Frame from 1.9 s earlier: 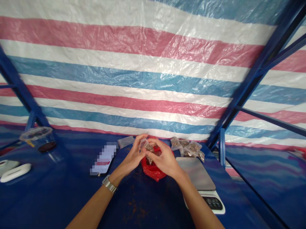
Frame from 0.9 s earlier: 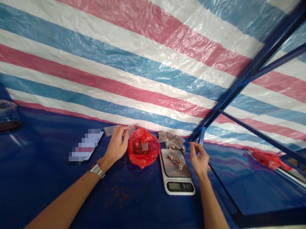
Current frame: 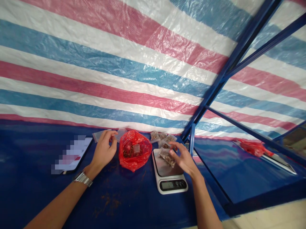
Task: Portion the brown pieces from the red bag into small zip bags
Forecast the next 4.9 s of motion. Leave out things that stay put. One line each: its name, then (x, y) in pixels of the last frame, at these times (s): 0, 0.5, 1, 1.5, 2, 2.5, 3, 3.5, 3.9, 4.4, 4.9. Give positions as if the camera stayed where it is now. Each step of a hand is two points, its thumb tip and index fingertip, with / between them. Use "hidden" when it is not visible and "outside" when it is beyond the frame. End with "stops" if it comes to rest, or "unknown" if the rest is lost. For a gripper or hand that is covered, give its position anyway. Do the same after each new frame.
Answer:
filled small clear zip bag: (168, 158) (167, 153) (140, 148) (163, 149) (168, 162) (168, 162) (168, 162) (166, 158) (140, 147) (139, 146) (165, 150)
right hand: (170, 149)/(169, 143) (163, 154)/(162, 149) (142, 151)/(135, 142) (158, 154)/(159, 143) (186, 146)/(184, 146) (184, 149)/(181, 150) (183, 149)/(180, 151) (165, 162)/(164, 152) (142, 150)/(137, 144) (141, 149)/(134, 141) (162, 153)/(161, 144)

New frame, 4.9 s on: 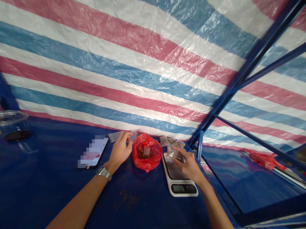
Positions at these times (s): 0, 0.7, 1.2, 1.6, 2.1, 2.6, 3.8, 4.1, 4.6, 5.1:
filled small clear zip bag: (175, 155) (179, 164) (179, 164) (179, 164) (179, 164) (179, 161) (144, 148) (145, 148) (146, 149) (183, 144)
left hand: (129, 138)/(133, 136) (129, 138)/(132, 136) (130, 138)/(132, 135) (130, 138)/(132, 135) (130, 138)/(132, 135) (131, 138)/(134, 136) (141, 140)/(142, 142) (144, 142)/(144, 143) (144, 143)/(143, 147) (136, 140)/(135, 135)
right hand: (173, 157)/(172, 148) (193, 155)/(190, 153) (192, 154)/(190, 155) (191, 154)/(189, 155) (192, 155)/(189, 156) (176, 163)/(175, 156) (149, 143)/(147, 142) (148, 143)/(147, 145) (145, 145)/(143, 148) (182, 139)/(185, 135)

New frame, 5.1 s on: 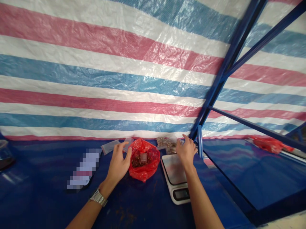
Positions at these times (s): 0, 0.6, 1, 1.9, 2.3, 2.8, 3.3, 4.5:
filled small clear zip bag: (181, 144) (172, 145) stops
small clear zip bag: (109, 147) (113, 147) (120, 137) (137, 151) (137, 151) (138, 155) (123, 147) (126, 152)
left hand: (130, 149)/(129, 143) (112, 153)/(114, 145) (119, 141)/(115, 136) (140, 156)/(138, 142) (137, 156)/(139, 144) (139, 159)/(143, 148) (127, 147)/(126, 146) (126, 155)/(128, 149)
right hand: (179, 139)/(182, 134) (149, 151)/(144, 151) (150, 149)/(146, 144) (142, 152)/(141, 152) (140, 154)/(143, 157) (144, 156)/(145, 160) (145, 155)/(147, 154) (151, 162)/(147, 148)

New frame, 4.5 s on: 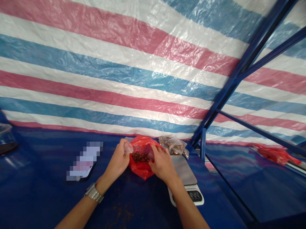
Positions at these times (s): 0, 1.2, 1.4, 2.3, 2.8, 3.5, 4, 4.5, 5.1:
small clear zip bag: (128, 148) (132, 149) (131, 149) (134, 150) (136, 153) (138, 153) (136, 152) (132, 152) (133, 152)
small clear scoop cup: (150, 155) (143, 155) (142, 155) (148, 150) (143, 151) (143, 151) (146, 148) (149, 152) (147, 157)
left hand: (128, 150)/(130, 144) (139, 152)/(135, 144) (138, 151)/(135, 144) (129, 152)/(135, 145) (138, 155)/(139, 149) (142, 157)/(143, 148) (141, 154)/(139, 146) (139, 151)/(133, 144) (141, 155)/(139, 144)
right hand: (152, 160)/(149, 145) (147, 161)/(144, 154) (146, 160)/(145, 153) (150, 151)/(152, 148) (146, 155)/(145, 150) (144, 154)/(139, 148) (150, 151)/(142, 145) (154, 156)/(145, 149) (153, 159)/(142, 153)

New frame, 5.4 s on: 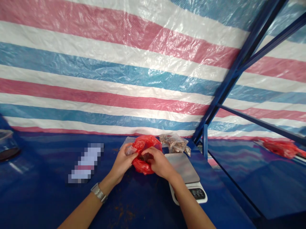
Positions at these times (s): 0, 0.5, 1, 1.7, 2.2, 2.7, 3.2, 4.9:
small clear zip bag: (130, 150) (134, 150) (138, 151) (136, 157) (129, 150) (127, 149) (131, 149) hidden
small clear scoop cup: (146, 156) (143, 147) (143, 149) (153, 151) (151, 156) (149, 156) (147, 153) (152, 155)
left hand: (139, 151)/(134, 143) (139, 150)/(138, 145) (144, 154)/(143, 146) (144, 163)/(139, 154) (135, 162)/(133, 145) stops
right hand: (151, 161)/(142, 156) (146, 152)/(143, 144) (149, 151)/(138, 147) (160, 155)/(149, 150) (157, 162)/(147, 158) (153, 162)/(144, 157) (150, 158)/(145, 152) (158, 158)/(149, 154)

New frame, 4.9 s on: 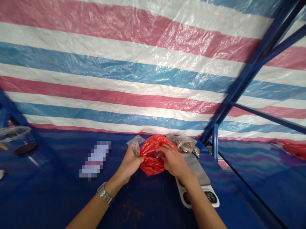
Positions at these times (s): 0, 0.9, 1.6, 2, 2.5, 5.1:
small clear scoop cup: (159, 155) (158, 152) (154, 152) (158, 146) (158, 142) (164, 150)
right hand: (165, 157)/(156, 153) (161, 157)/(154, 152) (159, 156)/(152, 151) (161, 150)/(158, 144) (161, 145)/(159, 140) (164, 151)/(167, 150)

